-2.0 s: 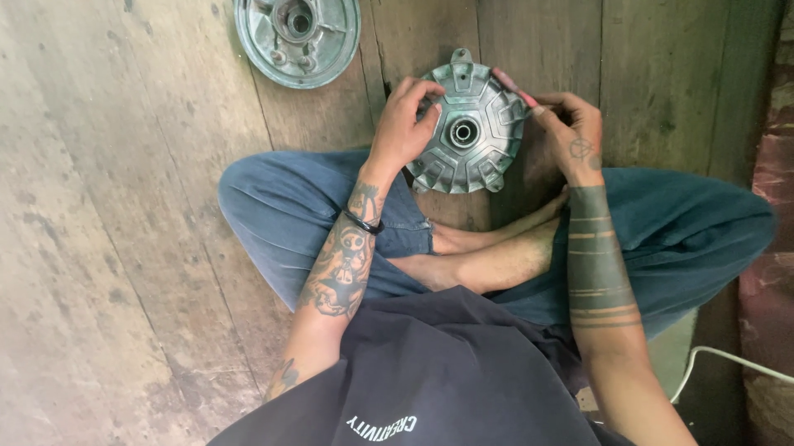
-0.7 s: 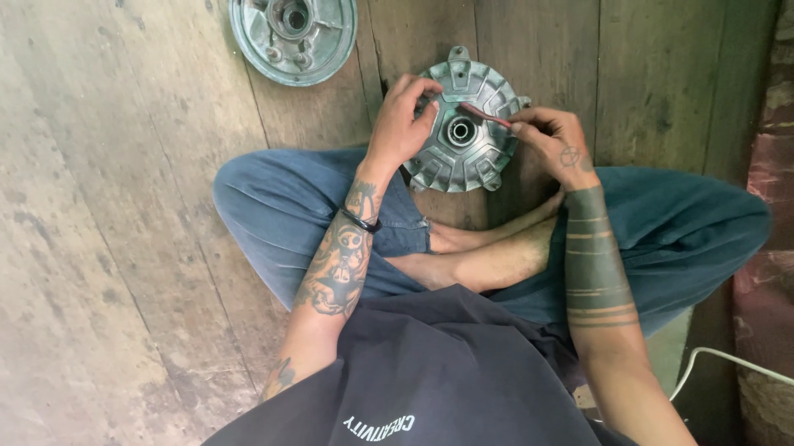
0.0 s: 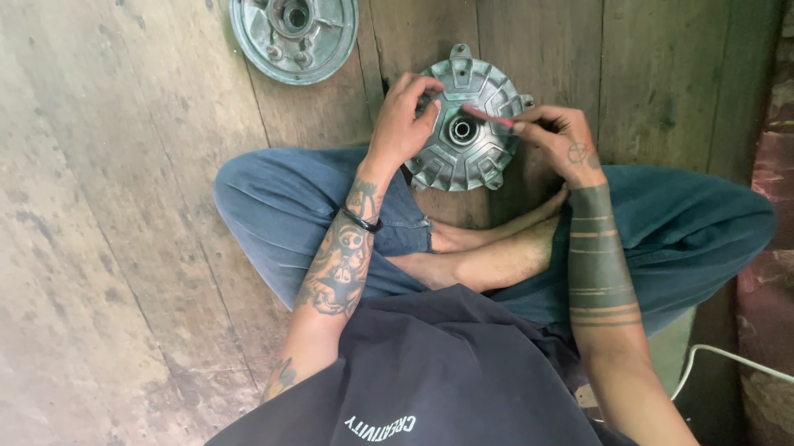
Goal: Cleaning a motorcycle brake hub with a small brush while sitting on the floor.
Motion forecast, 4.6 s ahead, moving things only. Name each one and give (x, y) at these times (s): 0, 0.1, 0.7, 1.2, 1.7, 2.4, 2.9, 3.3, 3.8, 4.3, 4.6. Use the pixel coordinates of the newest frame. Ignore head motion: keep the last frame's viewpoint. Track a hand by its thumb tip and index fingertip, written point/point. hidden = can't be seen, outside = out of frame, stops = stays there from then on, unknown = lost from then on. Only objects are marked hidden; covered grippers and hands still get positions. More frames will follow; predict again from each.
small red brush: (498, 120) (495, 121) (508, 108) (499, 116) (519, 102) (501, 110) (515, 96) (494, 111) (500, 105) (514, 90) (512, 94)
right hand: (519, 132)/(513, 122) (518, 131)/(513, 124) (528, 122)/(526, 110) (521, 129)/(519, 122) (536, 116)/(537, 109) (520, 124)/(520, 113) (532, 113)/(533, 100) (512, 125)/(512, 112) (518, 120)/(521, 106) (531, 106)/(536, 98) (526, 109)/(530, 101)

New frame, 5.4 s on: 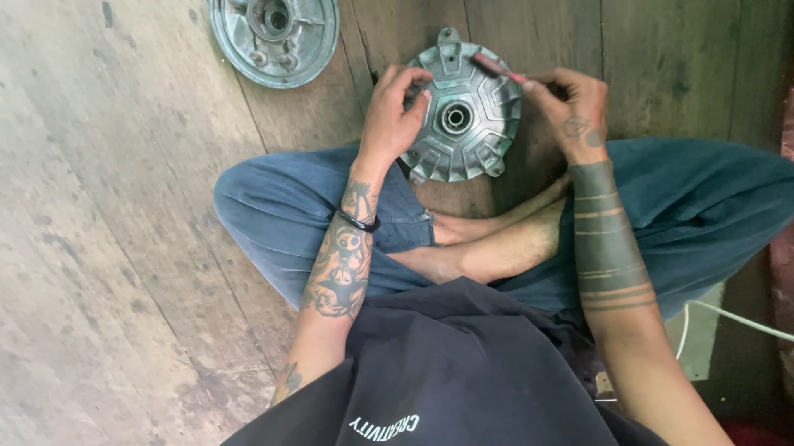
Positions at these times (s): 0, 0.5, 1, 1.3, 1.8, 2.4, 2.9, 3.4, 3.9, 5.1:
small red brush: (510, 73) (498, 84) (488, 93) (484, 93) (499, 79) (506, 74) (497, 77) (515, 94) (537, 80) (512, 125)
left hand: (425, 97)/(430, 79) (426, 95)/(431, 77) (423, 96)/(428, 79) (423, 96)/(428, 78) (422, 95)/(429, 76) (421, 93)/(427, 75) (382, 73)/(373, 42) (382, 88)/(369, 65) (386, 127)/(386, 105) outside
right hand: (527, 86)/(532, 79) (518, 97)/(520, 87) (508, 106)/(507, 93) (506, 105)/(506, 95) (518, 92)/(519, 86) (525, 87)/(528, 83) (520, 91)/(525, 82) (539, 99)/(539, 91) (559, 85)/(570, 81) (534, 123)/(535, 118)

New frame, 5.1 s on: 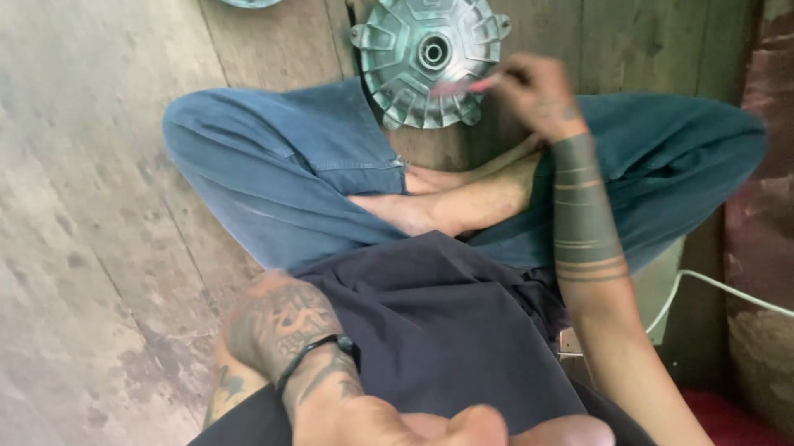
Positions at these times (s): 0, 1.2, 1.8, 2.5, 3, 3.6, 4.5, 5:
small red brush: (473, 85) (477, 64) (464, 81) (489, 45) (500, 37) (499, 28) (502, 18) (484, 33)
left hand: (536, 378)/(560, 387) (433, 118)/(425, 26) (437, 116)/(430, 30) (438, 106)/(430, 29) (434, 74)/(430, 27) (435, 74)/(431, 28) (437, 70)/(433, 22) (438, 67)/(435, 20)
right hand: (493, 82)/(494, 79) (491, 63)/(503, 57) (480, 79)/(493, 71) (510, 44)/(522, 40) (515, 41)/(525, 40) (514, 35)/(524, 38) (521, 27)/(529, 31) (500, 40)/(509, 41)

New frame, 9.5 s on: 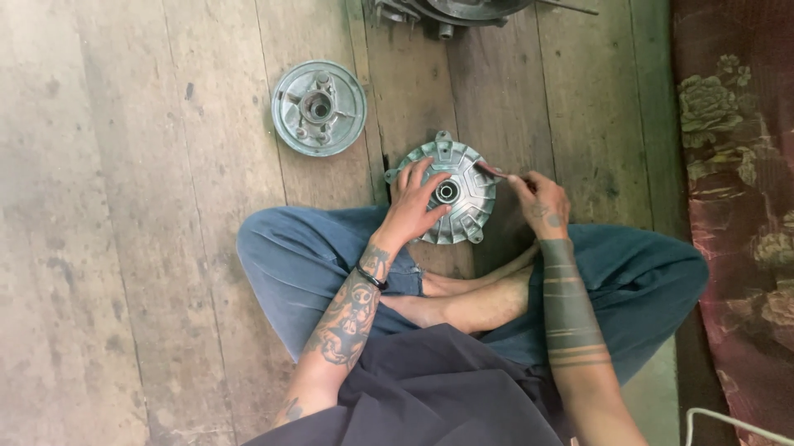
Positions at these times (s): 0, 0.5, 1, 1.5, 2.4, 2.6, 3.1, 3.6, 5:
small red brush: (502, 175) (486, 186) (501, 175) (484, 181) (489, 178) (502, 172) (495, 174) (490, 175) (497, 172)
right hand: (512, 179)/(521, 186) (497, 189)/(504, 193) (514, 179)/(522, 184) (494, 185)/(500, 185) (500, 183)/(506, 186) (512, 177)/(521, 181) (505, 177)/(517, 180) (502, 180)/(509, 183) (508, 175)/(519, 179)

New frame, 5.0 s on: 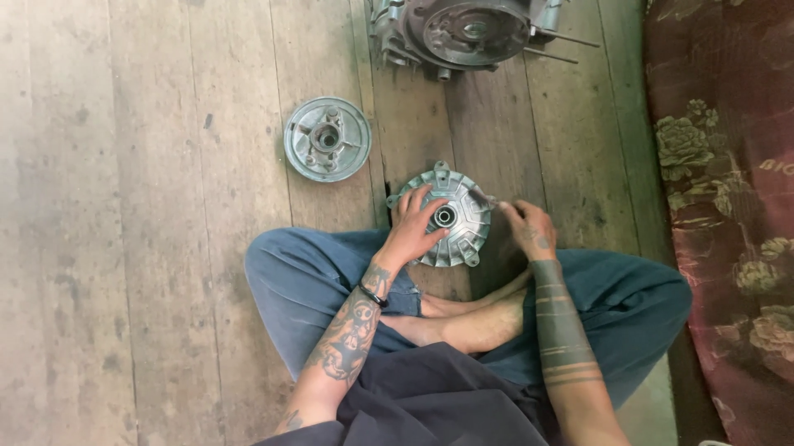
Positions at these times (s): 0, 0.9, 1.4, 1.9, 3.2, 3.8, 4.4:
small red brush: (494, 203) (488, 203) (500, 198) (532, 200) (543, 208) (536, 222) (541, 224)
ribbed silver brake hub: (443, 217) (442, 217) (444, 223) (453, 223) (470, 228) stops
left hand: (448, 230)/(446, 201) (408, 194)/(399, 189) (407, 203)/(394, 199) (430, 213)/(404, 213) (448, 252)/(445, 231) (446, 258)/(446, 233) (447, 259)/(444, 238)
right hand: (505, 205)/(514, 210) (487, 211)/(497, 205) (489, 216)/(490, 204) (509, 217)/(506, 192) (548, 206)/(543, 227) (537, 220)/(552, 223) (543, 225)/(552, 229)

